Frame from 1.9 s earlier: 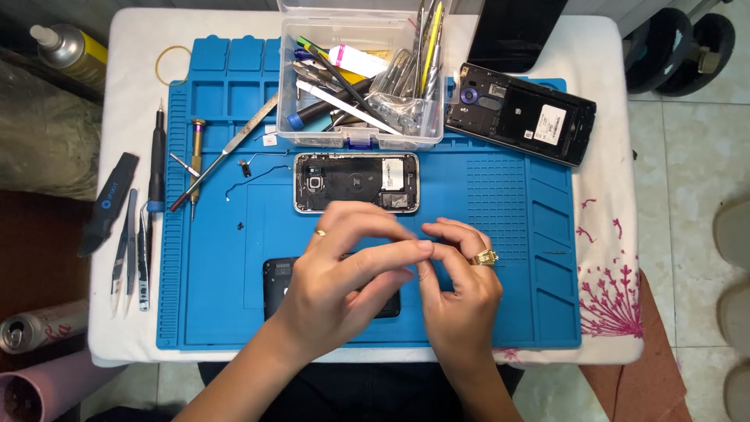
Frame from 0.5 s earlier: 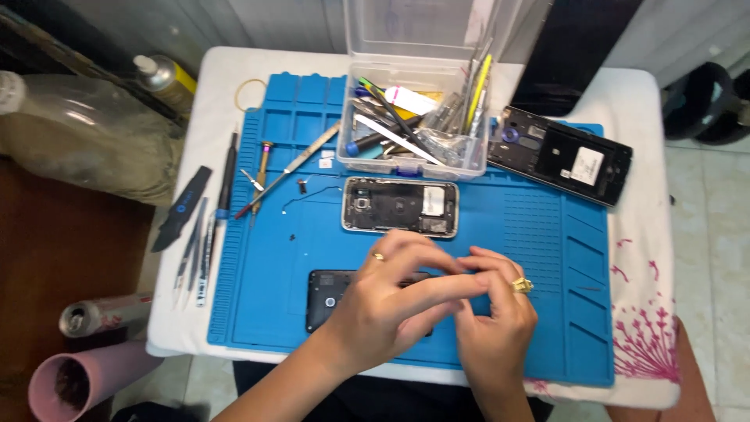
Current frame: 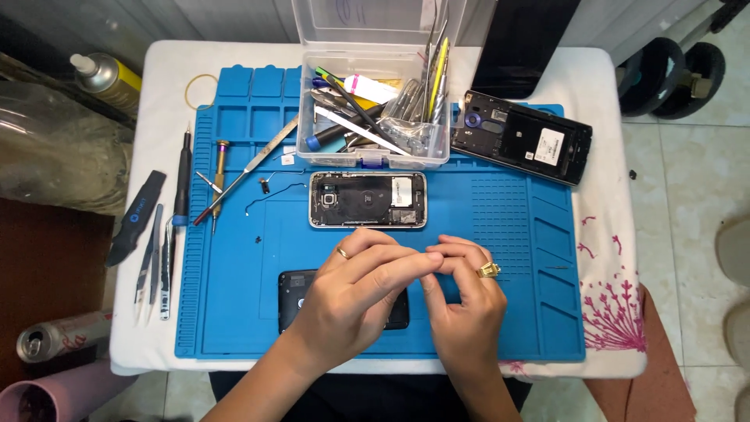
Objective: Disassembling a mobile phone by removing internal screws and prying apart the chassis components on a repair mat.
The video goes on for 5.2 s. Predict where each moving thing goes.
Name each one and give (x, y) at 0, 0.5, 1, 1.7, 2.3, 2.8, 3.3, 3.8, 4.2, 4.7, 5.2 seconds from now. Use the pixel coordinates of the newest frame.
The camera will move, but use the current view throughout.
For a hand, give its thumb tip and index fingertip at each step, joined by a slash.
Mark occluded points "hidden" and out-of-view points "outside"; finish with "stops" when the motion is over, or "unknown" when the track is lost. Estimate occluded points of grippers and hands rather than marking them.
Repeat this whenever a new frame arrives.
black precision screwdriver: hidden (326, 253) (340, 257) (339, 267) hidden hidden hidden (395, 286) (396, 290) (396, 297) (403, 300)
left hand: (415, 272)/(433, 257) (327, 260)/(296, 221) (343, 263)/(318, 222) (346, 279)/(318, 237) (391, 295)/(386, 279) (406, 288)/(412, 285) (419, 292)/(438, 277) (426, 303)/(439, 291) (412, 291)/(438, 293) (414, 291)/(439, 297) (423, 307)/(445, 301)
right hand: (421, 266)/(426, 269) (392, 278)/(402, 282) (389, 281)/(397, 284) (397, 279)/(395, 261) (410, 269)/(402, 259) (410, 269)/(402, 260) (418, 272)/(406, 262) (412, 272)/(404, 267) (414, 271)/(404, 266) (413, 277)/(399, 270) (409, 279)/(396, 272)

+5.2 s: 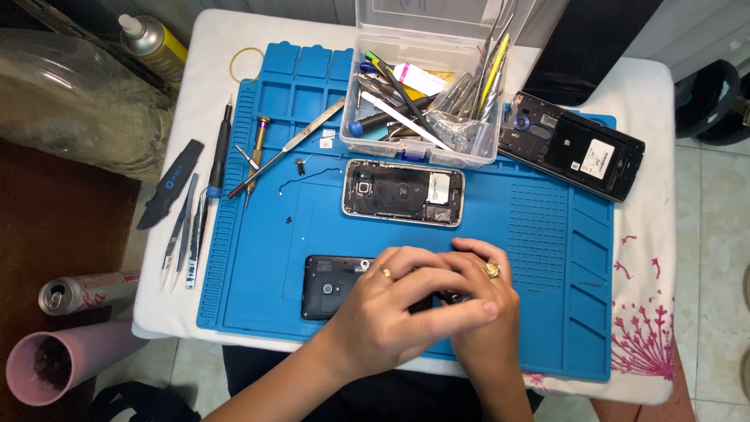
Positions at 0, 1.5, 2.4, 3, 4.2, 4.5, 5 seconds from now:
black precision screwdriver: (445, 298) (237, 211) (360, 262) (359, 261) hidden hidden hidden
left hand: (465, 308)/(492, 305) (238, 210)/(212, 182) (350, 259)/(328, 221) (350, 261)/(326, 225) (417, 306)/(412, 294) (442, 306)/(453, 308) (452, 321)/(463, 310)
right hand: (442, 278)/(428, 269) (392, 320)/(397, 268) (400, 296)/(412, 288) (403, 295)/(412, 294) (450, 266)/(448, 267) (447, 267)/(448, 271) (447, 275)/(447, 281)

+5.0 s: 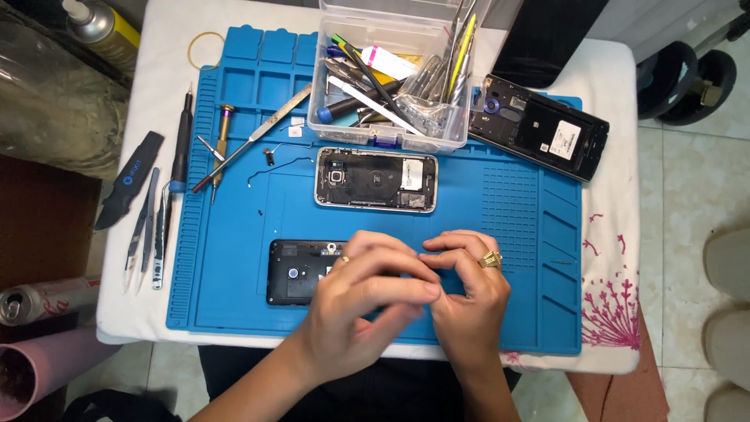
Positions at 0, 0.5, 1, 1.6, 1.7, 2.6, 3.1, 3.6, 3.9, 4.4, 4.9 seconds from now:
black precision screwdriver: hidden hidden hidden hidden hidden (324, 239) (346, 248) (353, 263) (344, 275) hidden hidden
left hand: (425, 303)/(435, 292) (420, 291)/(444, 301) (420, 293)/(437, 295) (412, 290)/(437, 295) (420, 300)/(433, 294) (325, 245)/(285, 202) (348, 259)/(315, 213) (349, 271)/(325, 234) (346, 284)/(313, 262) (387, 312)/(385, 300) (389, 309)/(397, 307)
right hand: (422, 259)/(422, 265) (418, 256)/(425, 268) (415, 257)/(417, 259) (421, 256)/(415, 253) (421, 257)/(415, 251) (389, 277)/(401, 281) (390, 278)/(402, 284) (389, 274)/(403, 279) (392, 272)/(388, 248) (404, 264)/(391, 241) (402, 262)/(389, 243)

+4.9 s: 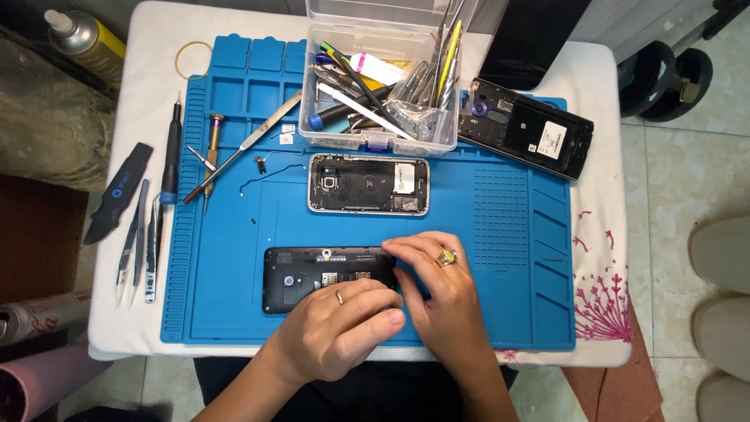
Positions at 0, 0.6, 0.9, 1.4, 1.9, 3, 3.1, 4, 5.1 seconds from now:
black precision screwdriver: hidden hidden hidden hidden hidden (410, 328) (409, 327) (188, 226) (323, 265)
left hand: (386, 313)/(395, 310) (421, 331)/(430, 325) (428, 339)/(430, 331) (407, 325)/(435, 331) (411, 325)/(440, 336) (421, 331)/(446, 333) (414, 330)/(442, 331) (193, 228)/(152, 207) (318, 269)/(288, 235)
right hand: (397, 265)/(384, 247) (394, 272)/(383, 246) (392, 275)/(382, 249) (387, 275)/(379, 255) (388, 277)/(378, 258) (381, 286)/(377, 258) (385, 276)/(376, 257) (391, 270)/(380, 258) (374, 289)/(381, 285)

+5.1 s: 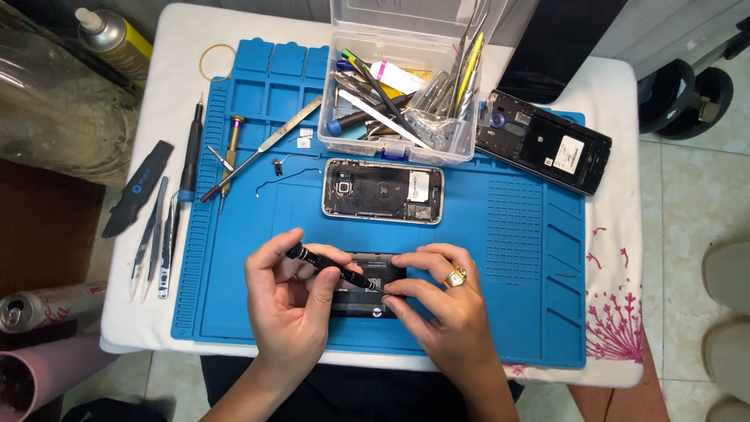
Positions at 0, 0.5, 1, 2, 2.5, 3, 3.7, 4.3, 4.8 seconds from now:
black precision screwdriver: (335, 268) (335, 269) (337, 270) (364, 313) (379, 337) (378, 329) (383, 335) (375, 342) (373, 337)
left hand: (330, 272)/(302, 237) (331, 273)/(301, 238) (335, 277)/(303, 240) (370, 334)/(352, 327) (398, 348)/(405, 346) (403, 341)/(407, 333) (403, 345)/(419, 342) (394, 351)/(402, 344) (387, 335)/(405, 333)
right hand: (383, 294)/(391, 291) (383, 296)/(392, 293) (382, 297)/(393, 294) (392, 280)/(403, 284) (383, 291)/(392, 292) stops

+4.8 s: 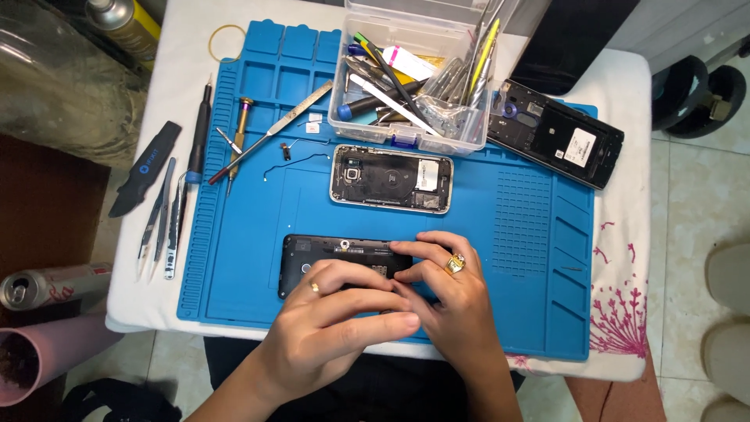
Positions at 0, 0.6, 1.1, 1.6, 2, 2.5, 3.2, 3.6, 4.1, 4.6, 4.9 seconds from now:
black precision screwdriver: (383, 321) (381, 315) (383, 317) (386, 318) (388, 319) (388, 324) hidden hidden (329, 273) (339, 275) (341, 276)
left hand: (397, 319)/(416, 317) (396, 321)/(408, 319) (391, 316)/(414, 315) (393, 327)/(422, 324) (404, 337)/(424, 327) (403, 331)/(422, 332) (399, 333)/(421, 331) (401, 335)/(427, 335) (318, 279)/(300, 249) (330, 283)/(312, 253) (332, 284)/(315, 255)
right hand: (391, 277)/(404, 283) (388, 280)/(403, 282) (390, 277)/(404, 283) (390, 278)/(403, 281) (388, 279)/(403, 282) (387, 279)/(403, 285) (389, 279)/(401, 285) (388, 281)/(403, 286) (387, 284)/(400, 286) (383, 290)/(394, 290) (383, 290)/(396, 290)

